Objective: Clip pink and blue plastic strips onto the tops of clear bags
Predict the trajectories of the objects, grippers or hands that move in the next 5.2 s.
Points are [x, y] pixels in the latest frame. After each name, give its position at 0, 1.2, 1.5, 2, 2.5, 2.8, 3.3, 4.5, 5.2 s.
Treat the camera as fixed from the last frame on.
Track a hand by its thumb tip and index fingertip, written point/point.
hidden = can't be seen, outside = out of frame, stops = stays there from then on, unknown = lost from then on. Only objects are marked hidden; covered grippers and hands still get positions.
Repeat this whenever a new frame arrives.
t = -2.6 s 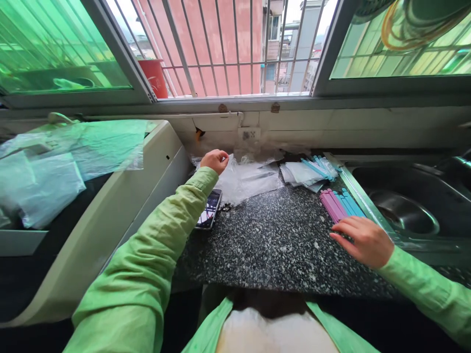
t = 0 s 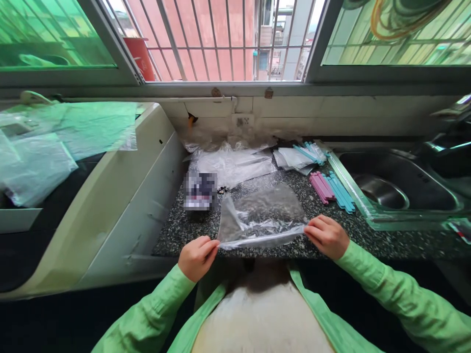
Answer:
clear plastic bag: [261, 216] [264, 217] [266, 216] [256, 228] [249, 238] [257, 244] [265, 219] [259, 209] [270, 200]
left hand: [216, 246]/[220, 245] [222, 214]/[219, 219] [226, 212]/[223, 217] [223, 228]/[218, 234] [209, 259]/[209, 268] [219, 243]/[220, 252] [247, 185]/[242, 196] [245, 239]/[240, 232] [253, 219]/[248, 214]
right hand: [306, 230]/[305, 232] [290, 184]/[293, 185] [291, 174]/[291, 174] [263, 272]/[258, 269] [272, 275]/[266, 278] [289, 268]/[285, 269] [293, 216]/[295, 224] [293, 216]/[293, 216] [298, 205]/[300, 209]

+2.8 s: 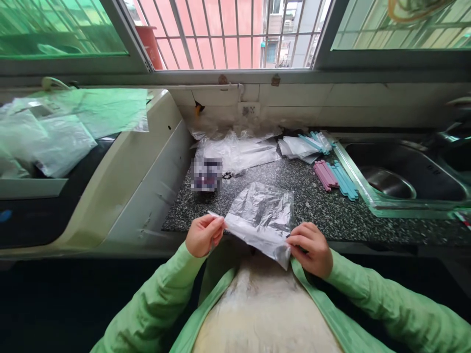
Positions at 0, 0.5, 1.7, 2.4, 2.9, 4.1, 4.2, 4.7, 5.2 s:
clear plastic bag: [259, 221] [268, 201] [262, 194] [273, 183] [269, 188] [262, 209] [264, 210] [269, 218] [262, 225]
left hand: [224, 216]/[225, 226] [251, 168]/[246, 179] [248, 219]/[243, 214] [256, 201]/[251, 197] [241, 202]/[240, 202] [255, 241]/[254, 242] [258, 243]/[257, 243] [244, 235]/[248, 233] [241, 253]/[244, 241]
right hand: [289, 244]/[285, 245] [295, 200]/[296, 208] [295, 201]/[295, 201] [301, 188]/[302, 192] [305, 192]/[308, 196] [274, 240]/[269, 237] [268, 244]/[262, 242] [285, 246]/[279, 247] [292, 246]/[287, 247]

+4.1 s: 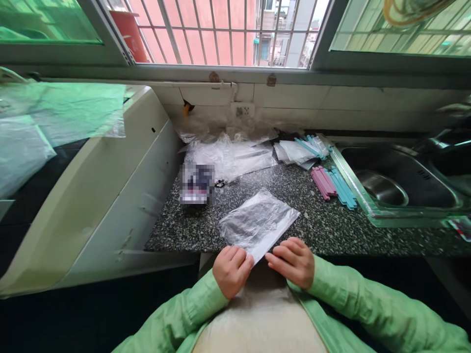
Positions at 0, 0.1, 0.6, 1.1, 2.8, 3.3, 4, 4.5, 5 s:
clear plastic bag: [259, 224] [261, 224] [267, 233] [259, 241] [255, 216] [253, 213] [251, 212] [257, 211] [274, 198]
left hand: [252, 260]/[251, 260] [256, 262]/[254, 262] [240, 253]/[244, 251] [237, 274]/[240, 260] [236, 229]/[237, 238] [236, 226]/[232, 237] [246, 237]/[245, 230] [248, 230]/[247, 223] [251, 204]/[250, 207]
right hand: [273, 260]/[267, 256] [267, 264]/[260, 262] [284, 266]/[278, 267] [293, 265]/[287, 266] [280, 218]/[282, 221] [279, 215]/[283, 219] [279, 222]/[277, 223] [284, 215]/[283, 217] [294, 185]/[292, 188]

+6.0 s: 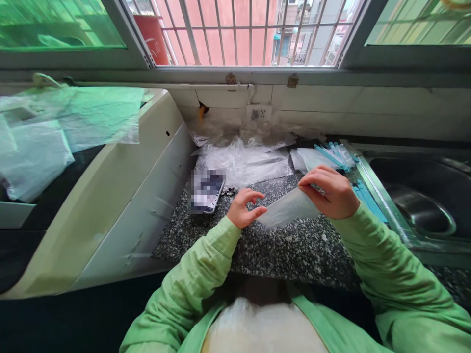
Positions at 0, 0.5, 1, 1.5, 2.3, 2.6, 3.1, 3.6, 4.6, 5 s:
clear plastic bag: [287, 208] [286, 213] [292, 210] [287, 215] [272, 207] [271, 202] [272, 204] [273, 215] [269, 202] [272, 199]
left hand: [268, 209]/[265, 201] [272, 214]/[268, 219] [290, 208]/[282, 210] [284, 209]/[275, 216] [273, 198]/[271, 202] [269, 194]/[267, 198] [268, 195]/[265, 199] [266, 192]/[266, 195] [255, 185]/[255, 186] [264, 193]/[264, 190]
right hand: [302, 185]/[299, 189] [298, 186]/[295, 190] [301, 188]/[298, 191] [294, 188]/[292, 192] [283, 203]/[283, 191] [286, 193]/[287, 193] [289, 190]/[290, 195] [284, 198]/[285, 201] [291, 189]/[292, 190] [296, 182]/[297, 186]

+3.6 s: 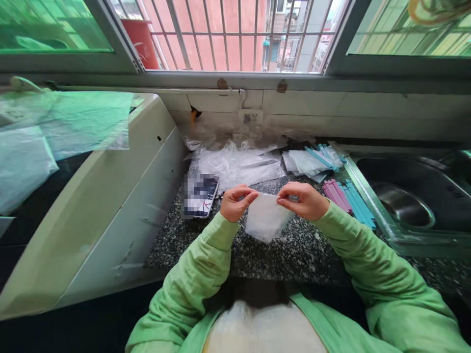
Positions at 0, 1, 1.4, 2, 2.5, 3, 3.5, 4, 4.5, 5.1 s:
clear plastic bag: [266, 217] [263, 204] [265, 200] [264, 206] [264, 208] [265, 207] [262, 206] [261, 205] [257, 215] [261, 217]
blue plastic clip strip: hidden hidden hidden hidden hidden hidden [358, 197] [349, 177] [270, 191] [269, 197]
left hand: [259, 194]/[259, 197] [248, 187]/[248, 189] [257, 195]/[258, 192] [259, 194]/[259, 197] [261, 194]/[258, 200] [262, 194]/[260, 197] [260, 191]/[259, 190] [260, 192]/[260, 191] [261, 195]/[254, 200] [268, 201]/[261, 202]
right hand: [276, 200]/[278, 203] [283, 190]/[284, 191] [288, 184]/[289, 187] [282, 187]/[286, 191] [301, 190]/[302, 193] [367, 203]/[371, 206] [360, 205]/[366, 205] [356, 187]/[361, 191] [287, 198]/[288, 195] [284, 204]/[286, 202]

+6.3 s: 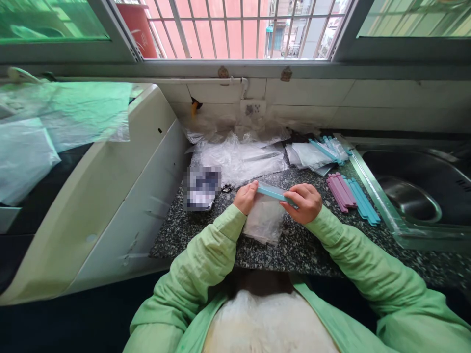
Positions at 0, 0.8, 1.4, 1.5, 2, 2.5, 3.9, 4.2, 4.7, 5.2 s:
clear plastic bag: [265, 216] [265, 216] [264, 217] [264, 217] [265, 217] [261, 206] [265, 208] [266, 205] [267, 206] [263, 204]
blue plastic clip strip: [274, 194] [275, 196] [274, 196] [274, 196] [275, 195] [287, 190] [291, 192] [293, 191] [296, 192] [290, 193]
left hand: [262, 179]/[257, 194] [263, 180]/[256, 194] [261, 177]/[258, 194] [260, 177]/[258, 193] [258, 179]/[258, 190] [253, 173]/[251, 189] [264, 188]/[257, 190] [264, 188]/[259, 189] [265, 189]/[259, 184] [260, 183]/[254, 186]
right hand: [281, 202]/[283, 196] [282, 201]/[284, 200] [281, 202]/[283, 200] [282, 202]/[283, 200] [283, 200]/[285, 197] [298, 192]/[300, 190] [290, 193]/[289, 191] [292, 193]/[291, 189] [293, 193]/[291, 191] [289, 194]/[290, 192]

